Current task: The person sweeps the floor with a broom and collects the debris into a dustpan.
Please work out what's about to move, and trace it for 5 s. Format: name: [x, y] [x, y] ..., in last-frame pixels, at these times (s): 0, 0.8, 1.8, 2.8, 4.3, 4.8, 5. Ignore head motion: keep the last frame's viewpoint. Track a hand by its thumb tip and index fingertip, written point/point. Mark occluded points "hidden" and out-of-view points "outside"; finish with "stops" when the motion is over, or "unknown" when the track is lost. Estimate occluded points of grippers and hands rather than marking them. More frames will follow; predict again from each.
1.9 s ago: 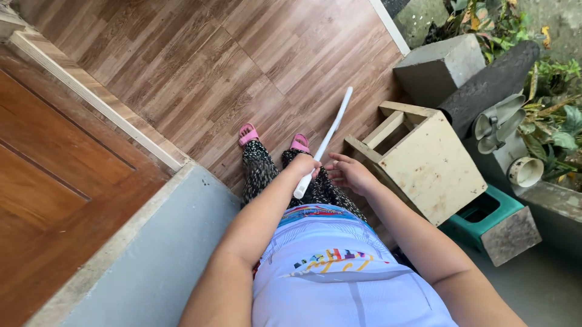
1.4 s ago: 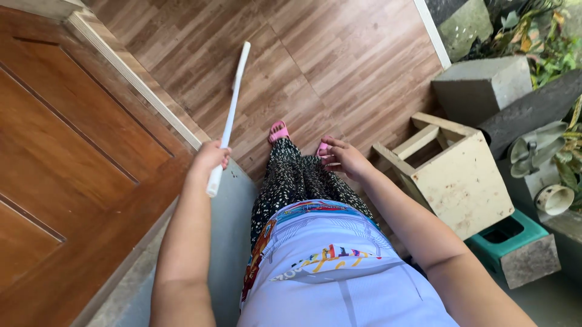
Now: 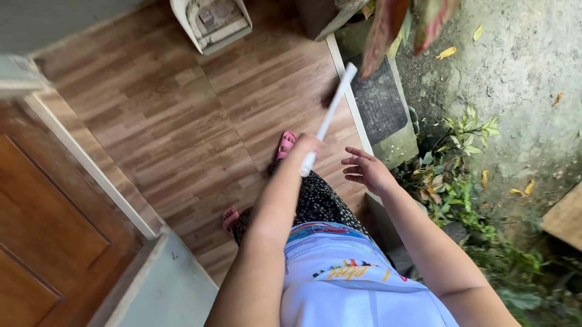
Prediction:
white long-handled broom: [332, 109] [122, 124] [88, 111] [191, 265] [160, 190] [230, 228] [214, 217]
white long-handled dustpan: [211, 20] [211, 20] [200, 3] [141, 92] [140, 84] [154, 78] [160, 74]
left hand: [323, 145]/[321, 146] [150, 174]/[150, 168] [174, 159]/[159, 158] [206, 243]/[213, 241] [251, 172]/[243, 179] [247, 205]/[251, 202] [230, 184]/[234, 187]
right hand: [355, 158]/[347, 149] [223, 102]/[218, 98] outside outside outside outside outside

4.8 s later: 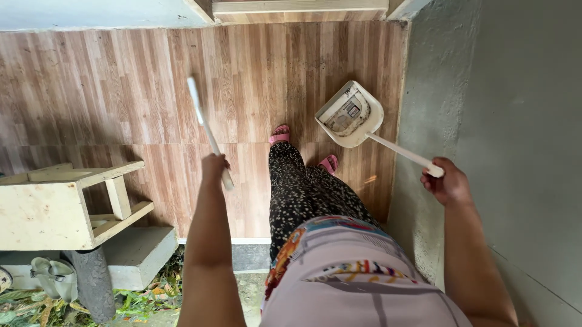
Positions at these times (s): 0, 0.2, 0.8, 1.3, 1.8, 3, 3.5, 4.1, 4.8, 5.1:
white long-handled broom: [206, 127] [221, 112] [243, 117] [295, 124] [224, 90] [249, 39] [271, 35] [342, 32] [265, 60] [341, 50]
white long-handled dustpan: [355, 118] [352, 121] [354, 125] [358, 132] [360, 116] [380, 106] [393, 108] [397, 120] [399, 113] [400, 116]
left hand: [223, 156]/[224, 157] [247, 143]/[242, 143] [250, 169]/[242, 162] [306, 166]/[302, 164] [235, 127]/[236, 128] [249, 113]/[237, 102] [280, 94]/[269, 82] [318, 98]/[313, 79] [276, 94]/[272, 95] [338, 95]/[332, 95]
right hand: [438, 158]/[431, 161] [434, 166]/[427, 168] [438, 164]/[431, 167] [437, 160]/[431, 164] [442, 161]/[435, 164] [434, 169]/[426, 169] [438, 178]/[431, 178] [433, 183]/[425, 182] [428, 186]/[421, 185] [427, 189]/[420, 188]

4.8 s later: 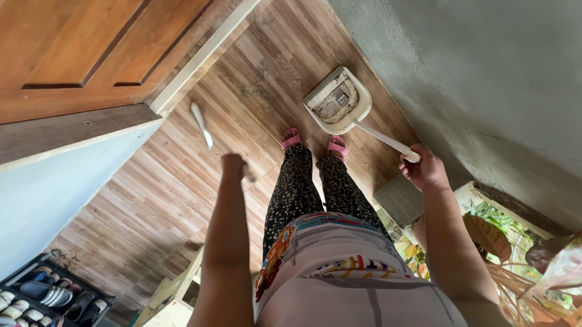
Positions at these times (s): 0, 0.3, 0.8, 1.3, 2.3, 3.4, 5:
white long-handled broom: [214, 141] [259, 88] [278, 57] [286, 68] [306, 47] [322, 56] [266, 130]
white long-handled dustpan: [343, 105] [346, 107] [355, 101] [362, 97] [380, 101] [387, 89] [379, 123]
left hand: [242, 158]/[241, 158] [285, 124]/[282, 124] [276, 116]/[269, 106] [265, 122]/[263, 109] [294, 88]/[290, 82] [307, 114]/[302, 104] [303, 163]/[295, 159]
right hand: [417, 145]/[410, 148] [417, 150]/[411, 152] [423, 152]/[417, 154] [424, 148]/[416, 149] [429, 161]/[424, 161] [448, 137]/[442, 139] [463, 153]/[457, 157]

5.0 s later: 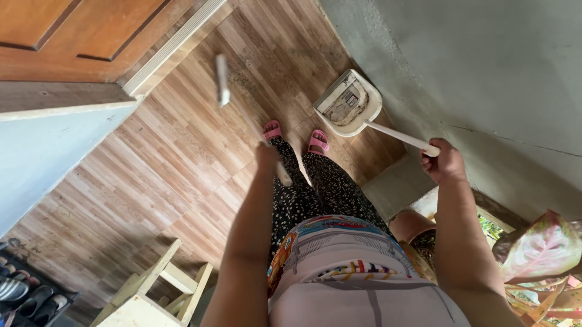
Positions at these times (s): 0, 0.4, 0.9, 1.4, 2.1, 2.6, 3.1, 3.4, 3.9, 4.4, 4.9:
white long-handled broom: [238, 111] [290, 90] [310, 63] [274, 40] [274, 60] [303, 137] [255, 141] [226, 144] [294, 208] [296, 101] [314, 159]
white long-handled dustpan: [353, 107] [363, 107] [369, 97] [368, 98] [365, 106] [348, 139] [345, 163] [335, 186] [334, 194] [344, 195] [348, 193]
left hand: [276, 148]/[268, 144] [283, 148]/[277, 135] [296, 120]/[293, 114] [268, 103]/[262, 95] [243, 119]/[240, 102] [273, 177]/[275, 160] [226, 191]/[227, 183] [232, 178]/[232, 179] [265, 239]/[268, 223] [276, 143]/[275, 137] [271, 180]/[275, 170]
right hand: [435, 139]/[429, 144] [440, 144]/[434, 148] [430, 150]/[421, 154] [430, 148]/[421, 151] [417, 178]/[410, 180] [393, 194]/[387, 194] [379, 217]/[372, 220] [373, 240]/[369, 239] [368, 241]/[364, 239] [357, 261]/[352, 261] [344, 253]/[341, 249]

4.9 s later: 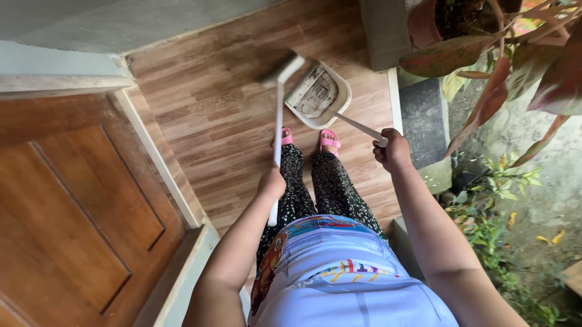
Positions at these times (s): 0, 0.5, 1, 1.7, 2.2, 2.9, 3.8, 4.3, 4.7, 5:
white long-handled broom: [279, 118] [257, 98] [275, 126] [295, 86] [321, 146] [301, 162] [278, 119] [297, 74] [316, 92] [320, 59]
white long-handled dustpan: [323, 99] [328, 107] [337, 112] [368, 128] [371, 134] [371, 183] [387, 172] [385, 143] [388, 141] [389, 140]
left hand: [278, 170]/[274, 160] [256, 156]/[252, 144] [253, 172]/[254, 159] [296, 140]/[288, 129] [286, 182]/[286, 165] [293, 204]/[291, 193] [270, 157]/[269, 154] [304, 115]/[302, 109] [296, 121]/[294, 115] [301, 100]/[301, 94]
right hand: [386, 132]/[382, 133] [400, 151]/[396, 150] [405, 157]/[400, 159] [414, 192]/[411, 192] [410, 191]/[406, 190] [405, 229]/[401, 227] [412, 231]/[408, 229] [413, 217]/[409, 217] [418, 212]/[414, 211] [413, 212]/[410, 211]

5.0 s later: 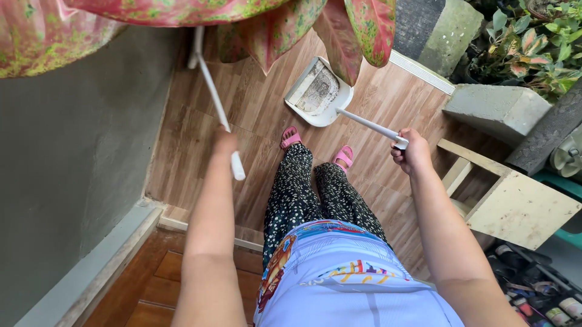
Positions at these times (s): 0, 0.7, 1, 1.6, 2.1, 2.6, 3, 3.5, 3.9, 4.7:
white long-handled broom: [214, 95] [226, 81] [225, 98] [245, 92] [242, 85] [294, 144] [254, 115] [363, 172] [357, 149] [379, 87]
white long-handled dustpan: [324, 95] [331, 99] [341, 101] [356, 96] [356, 98] [360, 106] [382, 126] [415, 147] [437, 146] [494, 94]
left hand: [233, 137]/[231, 130] [235, 106]/[232, 100] [220, 137]/[217, 126] [240, 135]/[235, 118] [254, 110]/[249, 100] [276, 194]/[273, 178] [261, 153]/[262, 151] [351, 211]/[347, 195] [345, 194]/[341, 179] [372, 138]/[368, 128]
right hand: [405, 132]/[401, 134] [401, 136]/[397, 137] [400, 139]/[396, 139] [395, 134]/[389, 135] [393, 136]/[387, 136] [397, 134]/[392, 134] [437, 163]/[432, 164] [457, 169]/[452, 168] [487, 184]/[484, 183] [541, 132]/[535, 132]

